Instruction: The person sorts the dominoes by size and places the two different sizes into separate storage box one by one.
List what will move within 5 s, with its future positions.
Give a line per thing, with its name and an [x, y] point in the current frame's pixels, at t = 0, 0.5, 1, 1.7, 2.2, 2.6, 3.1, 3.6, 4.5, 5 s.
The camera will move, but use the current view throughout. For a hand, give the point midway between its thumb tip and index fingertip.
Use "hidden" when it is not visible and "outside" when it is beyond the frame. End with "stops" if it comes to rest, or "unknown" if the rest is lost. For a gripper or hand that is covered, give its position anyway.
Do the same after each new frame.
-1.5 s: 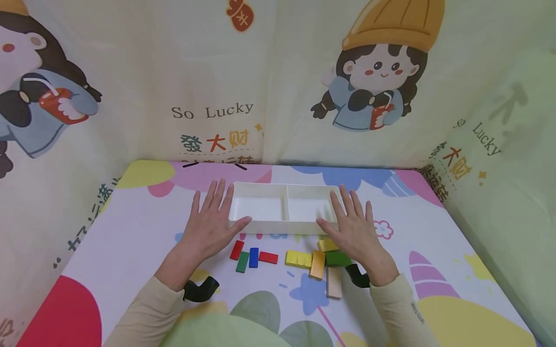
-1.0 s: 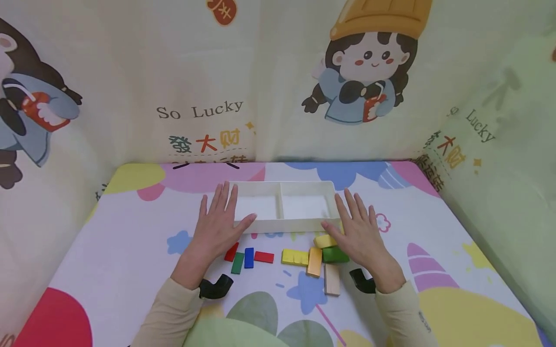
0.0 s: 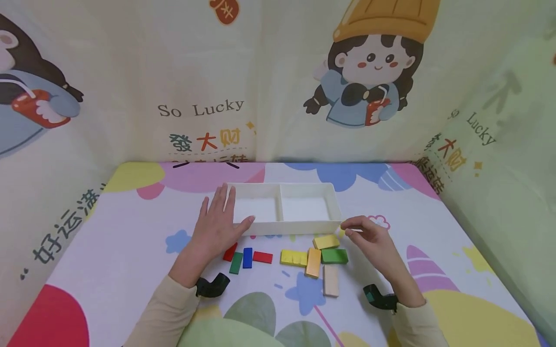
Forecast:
large pale yellow domino: [326, 242] [325, 241] [324, 244] [324, 240] [318, 220] [308, 207] [303, 204] [297, 205] [292, 206] [292, 206]
right hand: [345, 230] [330, 242] [328, 247] [327, 241] [323, 223] [311, 210] [306, 205] [299, 205] [291, 207] [291, 206]

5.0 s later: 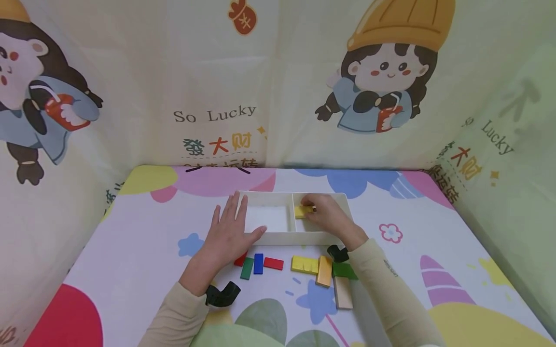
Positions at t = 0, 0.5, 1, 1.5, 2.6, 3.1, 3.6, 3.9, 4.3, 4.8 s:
right hand: [303, 211] [301, 212] [303, 216] [302, 215] [348, 227] [360, 248] [354, 262] [349, 270] [345, 274] [348, 271]

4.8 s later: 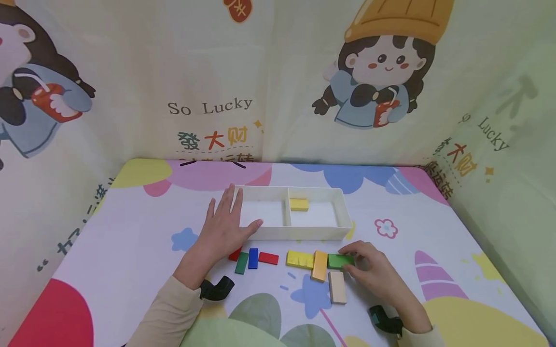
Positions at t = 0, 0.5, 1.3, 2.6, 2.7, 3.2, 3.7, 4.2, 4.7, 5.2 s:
large green domino: [341, 261] [341, 259] [344, 253] [325, 215] [323, 213] [313, 211] [309, 211] [303, 213] stops
right hand: [342, 264] [340, 263] [346, 255] [325, 216] [322, 214] [312, 211] [307, 211] [302, 212] [297, 213] [295, 215]

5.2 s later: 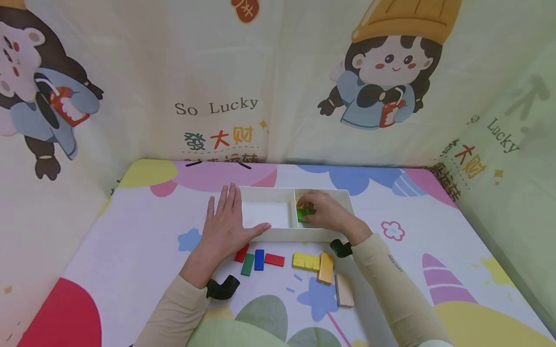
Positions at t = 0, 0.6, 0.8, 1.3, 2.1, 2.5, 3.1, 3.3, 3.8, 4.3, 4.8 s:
large bright yellow domino: [306, 261] [306, 261] [306, 261] [306, 261] [306, 261] [306, 261] [305, 259] [305, 259] [305, 259] [307, 254] [312, 249]
right hand: [300, 215] [317, 209] [327, 213] [342, 234] [325, 247] [315, 259] [306, 266] [306, 265] [306, 265] [309, 258] [314, 253]

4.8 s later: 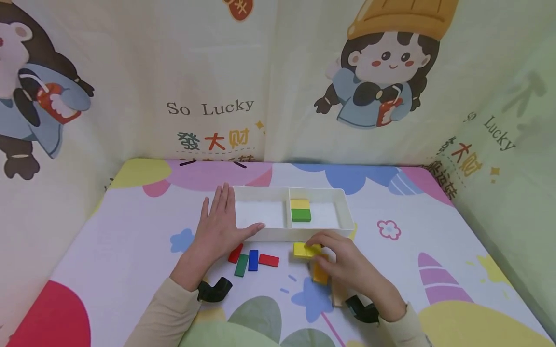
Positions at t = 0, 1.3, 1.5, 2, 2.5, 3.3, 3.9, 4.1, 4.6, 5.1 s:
large bright yellow domino: [308, 251] [311, 220] [311, 218] [307, 213] [304, 215] [299, 218] stops
right hand: [310, 255] [314, 224] [314, 222] [309, 216] [306, 218] [299, 220] [295, 219] [296, 218] [317, 215] [327, 235]

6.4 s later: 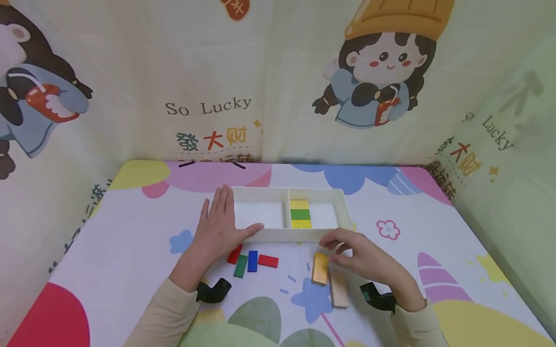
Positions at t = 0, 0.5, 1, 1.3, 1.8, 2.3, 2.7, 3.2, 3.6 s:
large orange domino: [321, 269] [321, 269] [319, 268] [315, 269] [309, 272] [305, 267] [305, 263] [305, 263] [310, 256]
right hand: [326, 255] [321, 263] [322, 260] [318, 264] [312, 268] [307, 267] [304, 264] [303, 265] [308, 259]

